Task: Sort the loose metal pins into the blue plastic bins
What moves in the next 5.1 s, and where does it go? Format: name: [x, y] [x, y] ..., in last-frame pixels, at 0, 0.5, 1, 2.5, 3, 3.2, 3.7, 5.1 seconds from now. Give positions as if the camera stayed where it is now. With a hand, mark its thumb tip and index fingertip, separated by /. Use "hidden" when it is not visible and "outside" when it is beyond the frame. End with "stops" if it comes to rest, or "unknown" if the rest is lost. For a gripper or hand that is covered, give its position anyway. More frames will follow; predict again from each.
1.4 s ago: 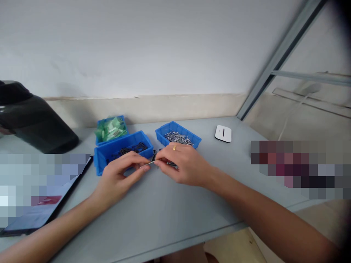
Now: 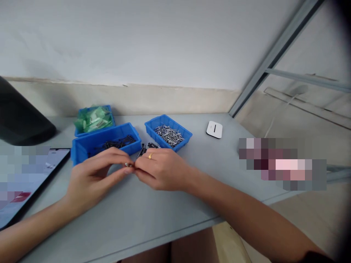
silver metal pin: [129, 165] [132, 162] [135, 159] hidden [133, 160] [134, 157] [138, 151] hidden
left hand: [132, 164]/[129, 168] [137, 164]/[138, 168] [137, 165]/[138, 169] [133, 156]/[127, 163] [140, 166]/[136, 170] [141, 169]/[138, 173] [132, 155]/[130, 158] [142, 173]/[149, 165]
right hand: [132, 169]/[139, 172] [138, 164]/[132, 164] [140, 160]/[135, 160] [140, 163]/[139, 164] [141, 160]/[127, 157] [141, 159]/[134, 161] [144, 147]/[146, 150] [158, 135]/[157, 134]

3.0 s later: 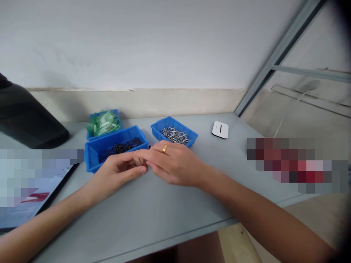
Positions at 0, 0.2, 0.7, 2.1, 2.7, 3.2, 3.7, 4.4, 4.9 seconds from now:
silver metal pin: [141, 161] [143, 159] [146, 152] hidden hidden hidden hidden hidden hidden
black metal pin: hidden hidden hidden hidden hidden hidden hidden [145, 163] [149, 171]
left hand: [148, 167]/[145, 171] [149, 170]/[146, 174] [140, 157]/[138, 159] [150, 174]/[156, 166] [145, 166]/[145, 172] [142, 166]/[145, 164] [139, 165]/[137, 168] [142, 165]/[144, 164] [144, 164]/[147, 165]
right hand: [149, 161]/[136, 158] [149, 161]/[143, 162] [152, 148]/[153, 152] [164, 136]/[163, 136] [147, 164]/[153, 166] [154, 167]/[155, 171] [153, 170]/[155, 170] [150, 166]/[151, 166] [145, 166]/[151, 165]

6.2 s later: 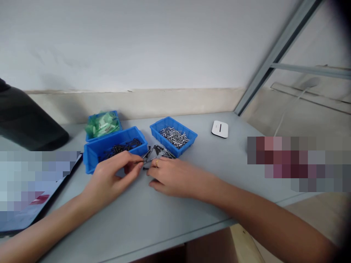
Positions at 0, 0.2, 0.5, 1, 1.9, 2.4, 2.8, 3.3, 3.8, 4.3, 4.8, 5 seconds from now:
right hand: [150, 181]/[152, 178] [147, 170]/[149, 165] [146, 167]/[149, 164] [144, 168]/[151, 169] [154, 160]/[147, 162] [154, 158]/[157, 163] [152, 158]/[156, 162] [152, 158]/[156, 162] [153, 158]/[157, 163] stops

